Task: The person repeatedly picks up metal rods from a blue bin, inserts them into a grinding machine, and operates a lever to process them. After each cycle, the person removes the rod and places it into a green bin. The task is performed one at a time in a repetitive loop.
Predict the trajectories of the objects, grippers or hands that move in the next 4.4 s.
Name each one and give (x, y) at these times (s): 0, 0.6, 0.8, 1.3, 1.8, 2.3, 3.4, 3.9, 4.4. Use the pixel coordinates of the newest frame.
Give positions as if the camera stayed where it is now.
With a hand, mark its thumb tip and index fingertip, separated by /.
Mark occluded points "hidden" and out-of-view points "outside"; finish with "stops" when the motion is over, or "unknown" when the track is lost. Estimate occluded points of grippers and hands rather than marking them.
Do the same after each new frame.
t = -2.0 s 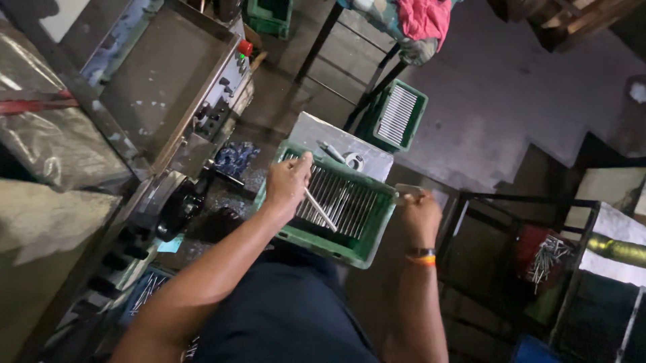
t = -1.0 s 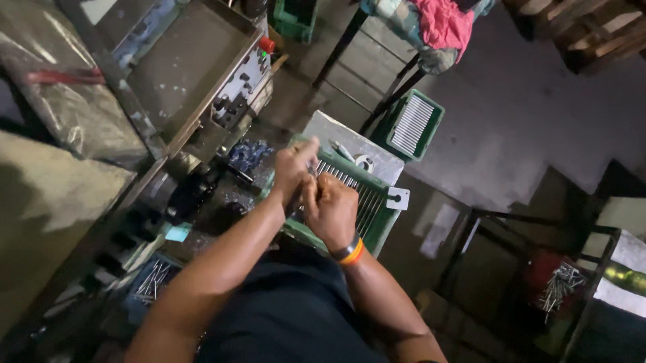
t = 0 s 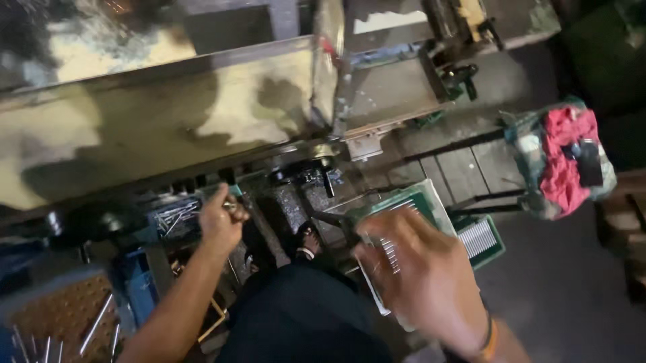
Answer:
steel rod: hidden hidden hidden hidden outside outside (173, 242) (227, 204) hidden
metal drive dog clamp: (232, 206) (43, 349) outside outside outside outside (159, 236) (261, 209) hidden
thin metal tightening key: hidden hidden hidden hidden hidden hidden (245, 203) (315, 197) (338, 139)
left hand: (224, 185)/(229, 201) (83, 297)/(96, 309) (63, 339)/(76, 346) outside outside (122, 303)/(129, 300) (227, 198)/(235, 214) (303, 214)/(283, 225) (185, 75)/(205, 100)
right hand: (369, 260)/(377, 241) outside outside outside (125, 315)/(117, 312) (133, 300)/(122, 303) (252, 199)/(252, 207) (313, 187)/(319, 199) (352, 129)/(353, 145)

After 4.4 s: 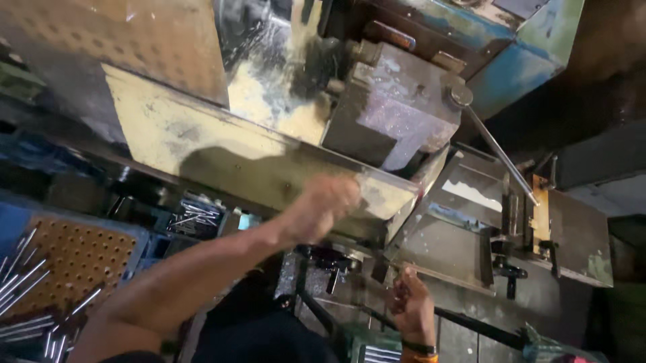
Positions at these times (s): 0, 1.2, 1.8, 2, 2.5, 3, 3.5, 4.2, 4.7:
steel rod: hidden (319, 61) (302, 56) (304, 53) (279, 58) outside (356, 181) outside outside
steel rod: hidden hidden (303, 37) (300, 30) (300, 13) (300, 13) hidden hidden hidden
metal drive dog clamp: hidden hidden (280, 23) (275, 16) (276, 1) (276, 1) hidden hidden hidden
metal drive dog clamp: hidden (291, 35) (279, 52) (275, 49) (259, 55) outside (427, 343) outside outside
steel tailstock lever: (497, 149) (490, 166) (491, 159) (487, 154) (496, 153) (496, 153) (496, 153) hidden hidden
left hand: (354, 187)/(349, 205) (315, 39)/(321, 43) (297, 39)/(298, 37) (290, 33)/(297, 33) (288, 47)/(280, 54) outside (446, 360)/outside outside outside
right hand: (412, 268)/(406, 284) (507, 208)/(518, 206) (506, 206)/(521, 198) (506, 206)/(516, 203) (467, 249)/(498, 232) (376, 298)/(385, 284) outside outside outside

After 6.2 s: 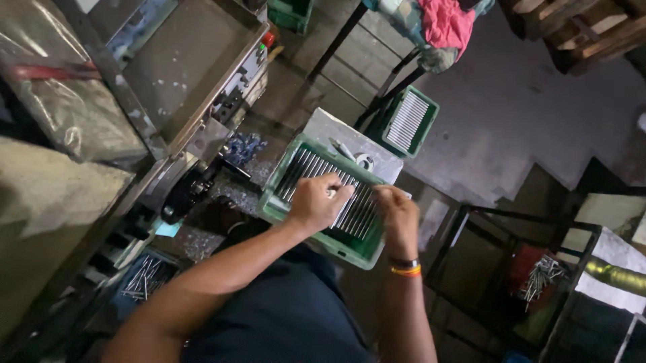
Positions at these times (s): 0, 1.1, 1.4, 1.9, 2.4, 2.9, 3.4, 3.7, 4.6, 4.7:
metal drive dog clamp: (332, 191) (247, 165) (159, 217) outside outside outside outside outside outside outside
thin metal tightening key: hidden hidden hidden hidden hidden hidden hidden (117, 307) (246, 172) (251, 164)
left hand: (350, 188)/(339, 194) (246, 136)/(251, 145) (163, 182)/(176, 198) (72, 354)/(99, 343) outside outside outside (77, 323)/(106, 335) (25, 360)/(65, 350) outside/(72, 355)
right hand: (379, 192)/(373, 190) (349, 198)/(345, 194) (340, 207)/(341, 194) (251, 174)/(253, 166) outside outside (98, 358)/(104, 359) (108, 301)/(120, 302) (234, 152)/(248, 148) (252, 149)/(259, 142)

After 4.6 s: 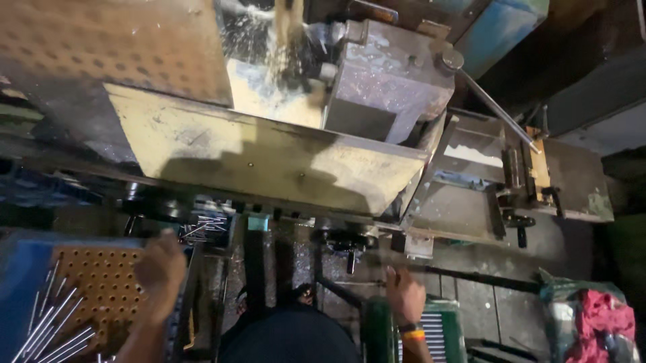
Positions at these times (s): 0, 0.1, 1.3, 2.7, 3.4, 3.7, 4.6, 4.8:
steel rod: hidden hidden (273, 15) (289, 46) (274, 53) (261, 25) (381, 282) (410, 345)
steel rod: hidden hidden (186, 192) (297, 39) (295, 25) (295, 25) hidden hidden
metal drive dog clamp: hidden hidden (246, 7) (266, 40) (256, 52) (243, 22) (438, 291) (417, 323)
metal drive dog clamp: (168, 238) (169, 234) (194, 178) (271, 18) (267, 4) (267, 4) hidden hidden
steel tailstock lever: (495, 106) (495, 106) (495, 106) (485, 115) (499, 123) (499, 123) hidden hidden
thin metal tightening key: (380, 283) (381, 282) (384, 269) hidden hidden hidden hidden hidden
left hand: (170, 230)/(172, 248) (156, 235)/(158, 253) (202, 192)/(192, 196) (276, 30)/(278, 31) (270, 23)/(275, 25) (258, 3)/(264, 9) (451, 303)/(441, 305) (429, 335)/(420, 333)
right hand: (390, 267)/(395, 273) (394, 276)/(399, 277) (397, 263)/(401, 269) (500, 156)/(518, 146) (492, 197)/(526, 170) (427, 276)/(431, 271) outside outside

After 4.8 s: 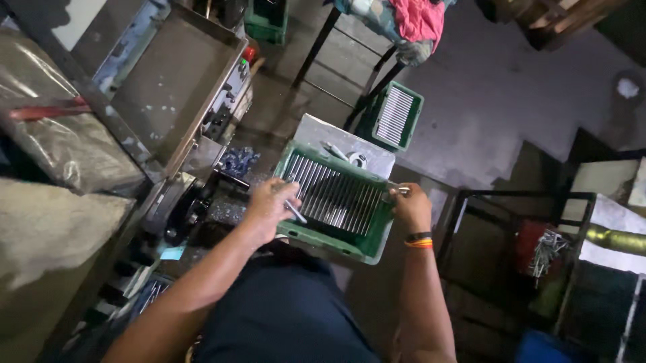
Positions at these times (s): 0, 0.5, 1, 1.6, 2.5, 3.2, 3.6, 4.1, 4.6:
steel rod: (293, 209) (335, 226) (333, 217) (337, 207) (337, 210) (312, 197) (354, 190) hidden hidden
metal drive dog clamp: (280, 188) (309, 186) (303, 179) (314, 170) (330, 199) (289, 181) (205, 202) (125, 343) outside
flat metal snap gauge: (401, 191) (346, 202) (347, 202) (360, 210) (390, 188) (390, 188) (390, 188) hidden hidden
left hand: (296, 184)/(291, 190) (321, 171)/(321, 199) (318, 162)/(317, 189) (325, 161)/(322, 186) (347, 191)/(329, 203) (274, 151)/(282, 168) (188, 182)/(199, 198) (98, 342)/(124, 335) outside
right hand: (395, 187)/(401, 187) (348, 207)/(344, 201) (347, 202)/(344, 199) (368, 213)/(364, 210) (348, 196)/(339, 207) (327, 201)/(325, 197) (355, 187)/(354, 175) (308, 178)/(308, 164) outside

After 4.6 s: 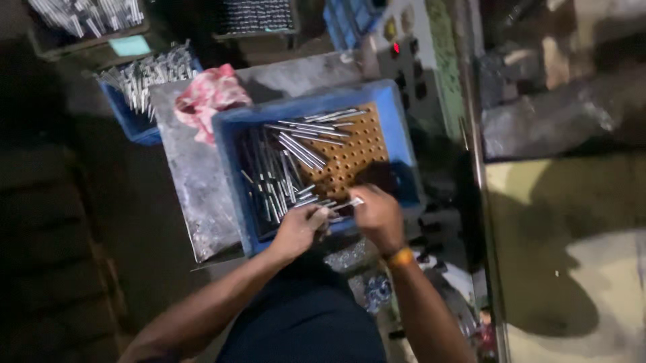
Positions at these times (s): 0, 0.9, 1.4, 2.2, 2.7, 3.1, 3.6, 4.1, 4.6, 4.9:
steel rod: (345, 205) (412, 229) (442, 271) (530, 350) outside outside outside outside outside outside
metal drive dog clamp: (325, 214) (386, 220) (450, 268) outside outside outside outside outside outside outside
thin metal tightening key: hidden hidden (458, 290) outside outside outside outside hidden hidden hidden
left hand: (325, 210)/(332, 218) (381, 215)/(391, 215) (455, 256)/(444, 276) outside outside outside outside outside outside outside
right hand: (360, 202)/(352, 192) (401, 227)/(401, 223) (456, 303)/(446, 297) outside outside outside outside outside outside outside

